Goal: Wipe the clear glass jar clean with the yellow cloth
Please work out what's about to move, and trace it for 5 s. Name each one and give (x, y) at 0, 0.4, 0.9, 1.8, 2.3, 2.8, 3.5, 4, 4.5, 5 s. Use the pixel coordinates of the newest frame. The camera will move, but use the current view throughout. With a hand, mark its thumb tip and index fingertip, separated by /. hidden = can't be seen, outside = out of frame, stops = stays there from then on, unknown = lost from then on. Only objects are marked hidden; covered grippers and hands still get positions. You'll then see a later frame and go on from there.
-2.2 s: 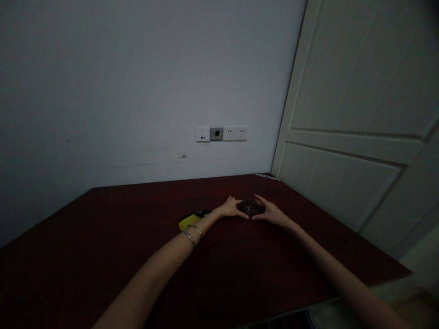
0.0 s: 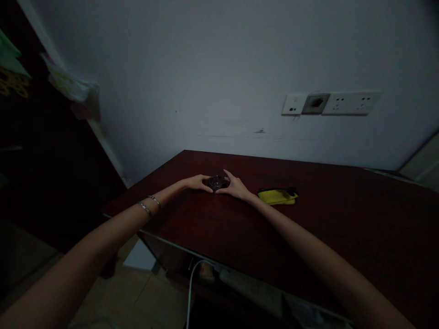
yellow cloth with black trim: (278, 196) (278, 196) (278, 196) (273, 196) (273, 195) (267, 190) (235, 182) (218, 206) (218, 203) (217, 201)
left hand: (212, 192)/(217, 181) (212, 193)/(216, 181) (212, 194)/(214, 179) (271, 203)/(271, 200) (275, 205)/(274, 196) (257, 184)/(261, 182) (221, 203)/(225, 198) (199, 207)/(195, 208) (195, 199)/(195, 197) (192, 206)/(191, 200)
right hand: (217, 193)/(223, 169) (216, 194)/(224, 169) (217, 195)/(222, 171) (292, 203)/(276, 193) (294, 199)/(280, 195) (276, 188)/(271, 186) (251, 173)/(246, 166) (243, 216)/(244, 213) (238, 203)/(234, 199) (243, 203)/(238, 204)

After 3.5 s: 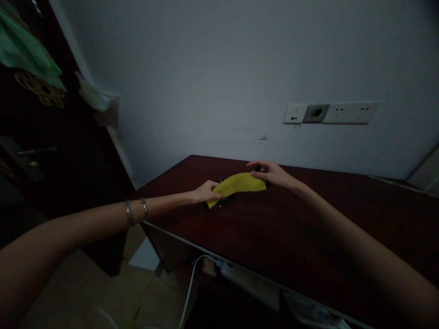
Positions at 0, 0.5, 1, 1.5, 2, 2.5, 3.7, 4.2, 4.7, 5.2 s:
small clear glass jar: (221, 185) (221, 185) (221, 185) (221, 185) (221, 185) (221, 185) (221, 185) (221, 183) (221, 183) (230, 182)
yellow cloth with black trim: (237, 184) (221, 205) (221, 203) (220, 201) (222, 204) (222, 204) (222, 188) (221, 190) (221, 191) (230, 190)
left hand: (223, 200)/(227, 197) (203, 203)/(200, 205) (200, 196)/(200, 196) (197, 203)/(196, 198) (192, 198)/(198, 198) (202, 204)/(204, 197) (204, 190)/(206, 181) (211, 177)/(209, 177) (212, 176)/(216, 178) (222, 172)/(226, 175)
right hand: (250, 174)/(246, 168) (243, 213)/(244, 211) (239, 202)/(236, 198) (243, 201)/(239, 203) (253, 213)/(246, 214) (241, 210)/(239, 194) (239, 181)/(235, 179) (227, 178)/(228, 175) (223, 177)/(224, 175) (233, 173)/(235, 173)

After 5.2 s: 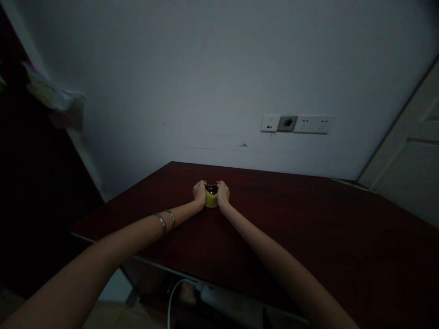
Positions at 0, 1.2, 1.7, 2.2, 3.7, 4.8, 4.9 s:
small clear glass jar: (212, 191) (262, 198) (262, 199) (263, 200) (265, 207) stops
yellow cloth with black trim: (212, 200) (259, 209) (260, 210) (261, 210) (281, 196) (282, 187) (286, 188)
left hand: (203, 182)/(208, 184) (251, 188)/(257, 190) (251, 189)/(257, 190) (252, 189)/(258, 193) (284, 188)/(283, 179) (272, 180)/(266, 171) (266, 184)/(257, 173)
right hand: (215, 182)/(217, 181) (266, 188)/(266, 186) (265, 189)/(266, 188) unknown

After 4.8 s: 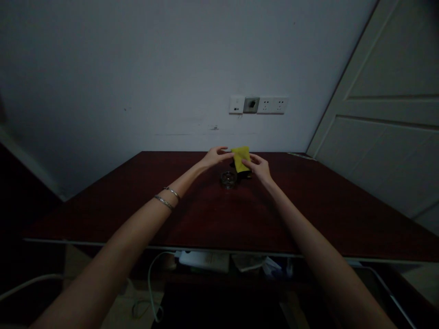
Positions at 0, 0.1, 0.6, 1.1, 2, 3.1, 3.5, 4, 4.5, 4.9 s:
small clear glass jar: (228, 180) (228, 180) (228, 178) (228, 178) (233, 166) (230, 165) (231, 166) (229, 165) (228, 161) (231, 159)
yellow cloth with black trim: (242, 162) (246, 162) (253, 169) (250, 170) (244, 153) (234, 164) (236, 169) (238, 169) (249, 154) (254, 153)
left hand: (233, 156)/(230, 150) (229, 161)/(224, 153) (233, 185)/(223, 172) (235, 187)/(229, 179) (240, 176)/(230, 162) (237, 177)/(227, 162) (237, 177)/(228, 161) (237, 176)/(226, 159) (235, 172)/(227, 159) (226, 159)/(234, 161)
right hand: (243, 161)/(245, 155) (247, 161)/(248, 157) (256, 165)/(256, 164) (253, 165)/(253, 165) (243, 161)/(233, 159) (242, 171)/(231, 171) (239, 173)/(236, 173) (237, 166)/(236, 166) (252, 154)/(246, 154) (256, 154)/(252, 147)

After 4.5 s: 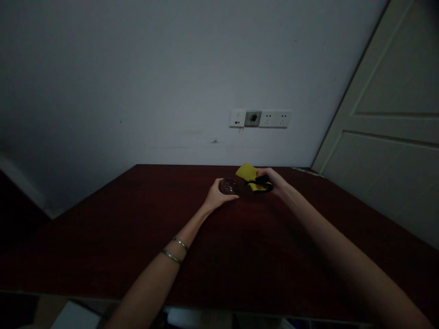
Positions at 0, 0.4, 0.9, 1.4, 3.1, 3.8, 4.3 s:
small clear glass jar: (229, 186) (232, 188) (223, 190) (225, 196) (225, 191) (229, 202) (229, 200)
yellow cloth with black trim: (252, 178) (259, 176) (237, 184) (237, 188) (246, 180) (233, 199) (243, 192)
left hand: (237, 197)/(227, 181) (226, 185)/(236, 184) (218, 177)/(229, 184) (226, 183)/(234, 194) (218, 180)/(233, 187) (232, 189)/(242, 199) (230, 186)/(238, 197)
right hand: (256, 179)/(250, 177) (261, 178)/(256, 169) (240, 195)/(226, 192) (236, 200)/(226, 200) (253, 182)/(243, 170) (242, 212)/(230, 206) (242, 206)/(230, 203)

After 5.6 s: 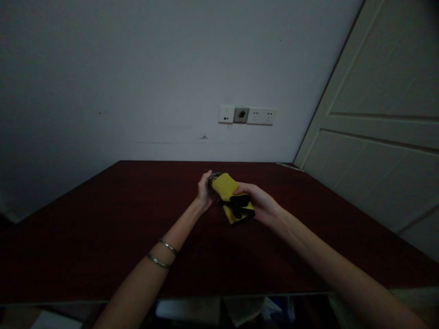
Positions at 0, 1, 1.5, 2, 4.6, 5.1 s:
small clear glass jar: (215, 185) (216, 197) (220, 188) hidden (219, 168) hidden
yellow cloth with black trim: (232, 196) (229, 183) (233, 190) (221, 192) (225, 155) (211, 162)
left hand: (211, 171)/(219, 178) (221, 184)/(228, 199) (220, 174)/(223, 187) unknown
right hand: (236, 190)/(224, 187) (228, 202)/(215, 204) (229, 201)/(221, 190) (219, 187)/(220, 190) (233, 158)/(222, 149) (220, 172)/(203, 165)

